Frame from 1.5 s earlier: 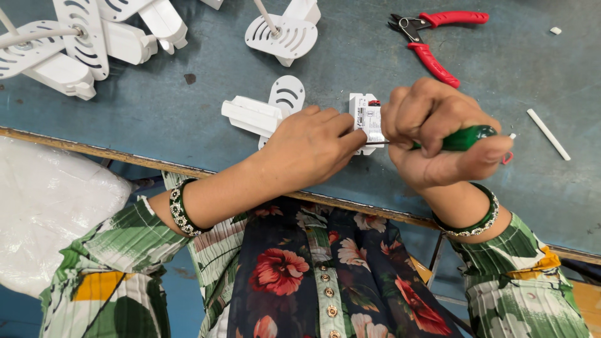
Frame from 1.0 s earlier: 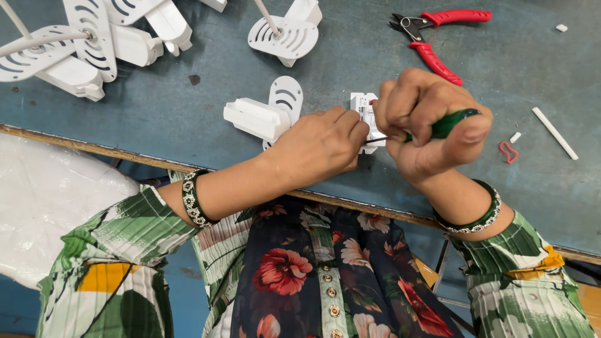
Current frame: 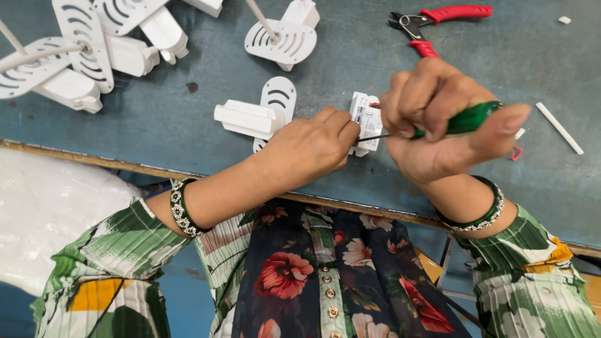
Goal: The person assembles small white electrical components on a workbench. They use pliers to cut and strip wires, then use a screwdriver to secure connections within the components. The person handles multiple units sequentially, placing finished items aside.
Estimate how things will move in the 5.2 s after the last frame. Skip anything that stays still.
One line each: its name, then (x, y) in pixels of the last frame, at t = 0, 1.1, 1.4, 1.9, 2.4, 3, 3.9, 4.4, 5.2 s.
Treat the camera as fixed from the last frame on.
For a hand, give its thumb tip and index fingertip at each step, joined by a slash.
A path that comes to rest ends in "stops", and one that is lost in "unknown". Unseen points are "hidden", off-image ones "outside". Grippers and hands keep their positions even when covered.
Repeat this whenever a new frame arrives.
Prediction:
green-handled screwdriver: (441, 127) (420, 128) (422, 129) (415, 132) (415, 130) (425, 132) (382, 122) (481, 4) (594, 28)
white LED driver box: (367, 122) (364, 121) (361, 123) (359, 121) (360, 115) (363, 113) (363, 115) (423, 6) hidden
white track adapter with slotted oval plate: (263, 116) (263, 116) (255, 115) (253, 110) (253, 126) (260, 129) (249, 115) (318, 143) outside
left hand: (343, 149)/(344, 138) (337, 148)/(340, 140) (326, 145)/(332, 135) (327, 141)/(332, 129) (337, 138)/(336, 130) (346, 142)/(343, 136) (334, 139)/(339, 127) (206, 189)/(201, 177) (235, 200)/(229, 194)
right hand: (537, 124)/(439, 129) (466, 130)/(407, 131) (465, 134)/(408, 136) (467, 135)/(406, 136) (465, 139)/(406, 132) (488, 142)/(416, 131) (350, 149)/(353, 89) (417, 74)/outside outside

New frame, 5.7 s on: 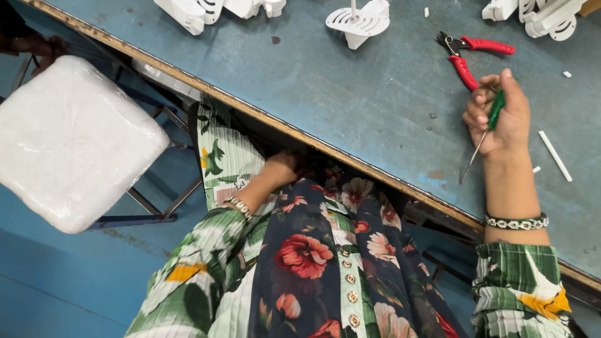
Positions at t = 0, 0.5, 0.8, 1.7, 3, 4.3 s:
green-handled screwdriver: (490, 122) (495, 131) (501, 135) (559, 138) (514, 165) (515, 183)
left hand: (301, 172)/(300, 157) (320, 138)/(324, 121) (305, 123)/(305, 107) (304, 172)/(301, 159) (310, 155)/(313, 136) (286, 193)/(275, 196)
right hand: (509, 75)/(487, 86) (498, 86)/(493, 97) (503, 93)/(499, 109) (566, 108)/(547, 133) (533, 183)/(524, 170) (566, 207)/(526, 188)

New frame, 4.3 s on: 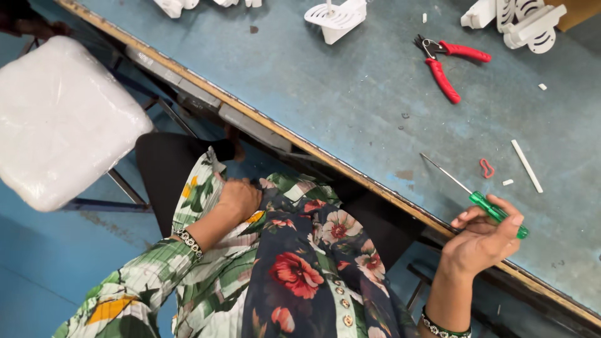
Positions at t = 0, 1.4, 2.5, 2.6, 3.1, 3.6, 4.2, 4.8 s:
green-handled screwdriver: (477, 198) (504, 208) (465, 180) (465, 176) (500, 183) (490, 188) (481, 202) (517, 163)
white track adapter with slotted oval plate: (336, 16) (336, 16) (336, 16) (336, 16) (336, 16) (336, 16) (336, 16) (337, 32)
left hand: (261, 194)/(250, 197) (280, 174)/(275, 169) (278, 206)/(273, 206) (277, 207)/(274, 205) (286, 162)/(285, 160) (297, 231)/(328, 201) (298, 125)/(308, 112) outside
right hand: (522, 225)/(488, 205) (496, 209)/(507, 199) (454, 184)/(462, 182) (454, 176)/(461, 178) (474, 180)/(482, 182) (471, 188)/(476, 188) (463, 201)/(464, 201) (487, 168)/(502, 158)

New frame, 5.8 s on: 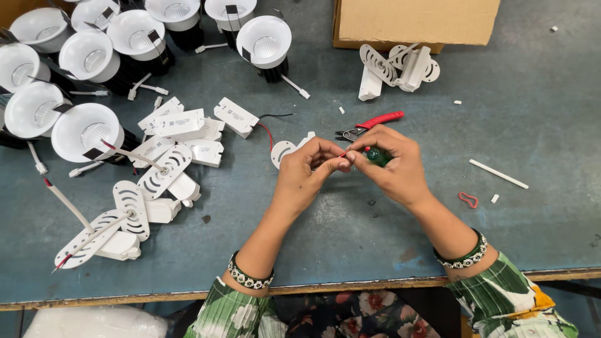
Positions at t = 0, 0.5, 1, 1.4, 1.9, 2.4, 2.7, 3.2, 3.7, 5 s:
green-handled screwdriver: (377, 156) (375, 159) (422, 137) (289, 127) (150, 128) (226, 123) (295, 136) (371, 143) (418, 157) (382, 166)
white track adapter with slotted oval plate: (289, 153) (289, 154) (287, 163) (299, 169) (303, 163) (295, 165) (290, 180) (295, 198) (281, 179) (284, 171)
white LED driver box: hidden hidden hidden hidden hidden hidden hidden hidden (384, 175) (366, 182)
white LED driver box: (178, 123) (178, 123) (178, 123) (178, 123) (192, 130) (253, 146) (275, 155) (279, 151) stops
white LED driver box: hidden hidden hidden hidden hidden (224, 126) (281, 130) (313, 125) stops
left hand: (341, 160)/(340, 155) (345, 161)/(341, 152) (338, 164)/(336, 157) (341, 222)/(345, 213) (344, 224)/(349, 214) (338, 229)/(342, 220) (331, 228)/(338, 220) (330, 193)/(335, 182) (334, 187)/(329, 176) (345, 182)/(345, 169)
right hand: (352, 156)/(353, 150) (353, 160)/(357, 155) (392, 133)/(397, 135) (267, 145)/(265, 122) (186, 163)/(123, 131) (231, 152)/(200, 135) (293, 158)/(262, 138) (372, 153)/(343, 124) (398, 172)/(398, 165) (360, 170)/(362, 164)

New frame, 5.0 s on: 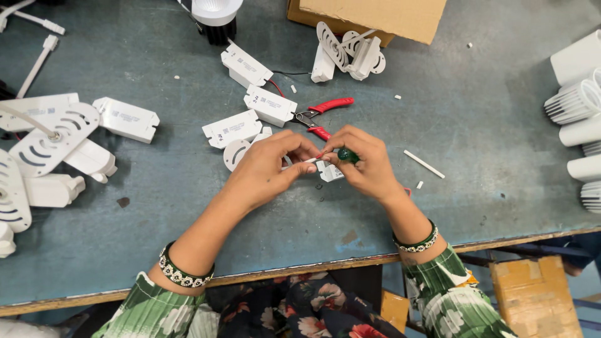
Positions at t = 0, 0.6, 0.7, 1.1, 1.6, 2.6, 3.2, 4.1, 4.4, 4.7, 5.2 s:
green-handled screwdriver: (347, 155) (355, 158) (345, 158) (343, 163) (350, 161) (392, 131) (365, 155) (358, 161) (349, 165) (348, 166) (370, 151)
white track adapter with slotted oval plate: (244, 153) (230, 155) (234, 153) (238, 151) (239, 158) (242, 160) (247, 157) stops
white LED driver box: (331, 170) (333, 172) (327, 172) (319, 168) (324, 165) (320, 165) (316, 164) stops
left hand: (314, 169)/(314, 156) (304, 163)/(302, 153) (304, 164)/(301, 155) (300, 174)/(301, 168) (299, 179)/(304, 177) (302, 179)/(303, 176) (303, 176)/(303, 173) (304, 177)/(303, 173) (303, 177)/(304, 172) (301, 177)/(304, 172) (302, 173)/(309, 170)
right hand: (325, 157)/(328, 151) (326, 188)/(342, 147) (322, 191)/(333, 146) (324, 189)/(315, 144) (330, 184)/(326, 147) (438, 102)/(400, 130) (429, 136)/(406, 142) (429, 150)/(401, 153) (414, 160)/(389, 160) (416, 145)/(388, 161) (401, 135)/(382, 155)

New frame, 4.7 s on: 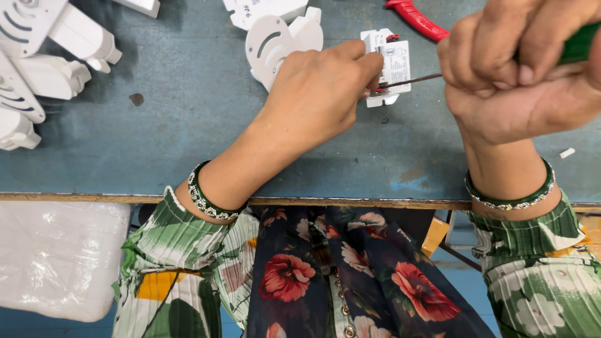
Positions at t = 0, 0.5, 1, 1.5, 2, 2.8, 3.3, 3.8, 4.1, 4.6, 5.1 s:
green-handled screwdriver: (441, 76) (499, 51) (507, 53) (501, 52) (481, 73) (508, 62) (518, 59) (523, 64) (526, 54) (516, 60) (532, 262)
white track adapter with slotted oval plate: (279, 51) (279, 51) (279, 51) (279, 51) (279, 51) (279, 51) (279, 51) (280, 59) (291, 55) (277, 56) (294, 47)
left hand: (356, 86)/(363, 80) (360, 81)/(370, 77) (363, 82)/(372, 81) (364, 81)/(373, 81) (374, 100)/(369, 88) (370, 96)/(366, 80) (371, 97)/(365, 82) (362, 104)/(372, 94) (367, 104)/(375, 94) (359, 105)/(372, 88) (368, 98)/(379, 87)
right hand: outside/(523, 73) outside/(519, 60) outside/(539, 55) outside/(532, 56) (571, 46)/(492, 77) (581, 27)/(496, 68) (586, 27)/(499, 69) (593, 39)/(498, 79) (593, 27)/(505, 68) (580, 37)/(492, 76) (429, 288)/(449, 277)

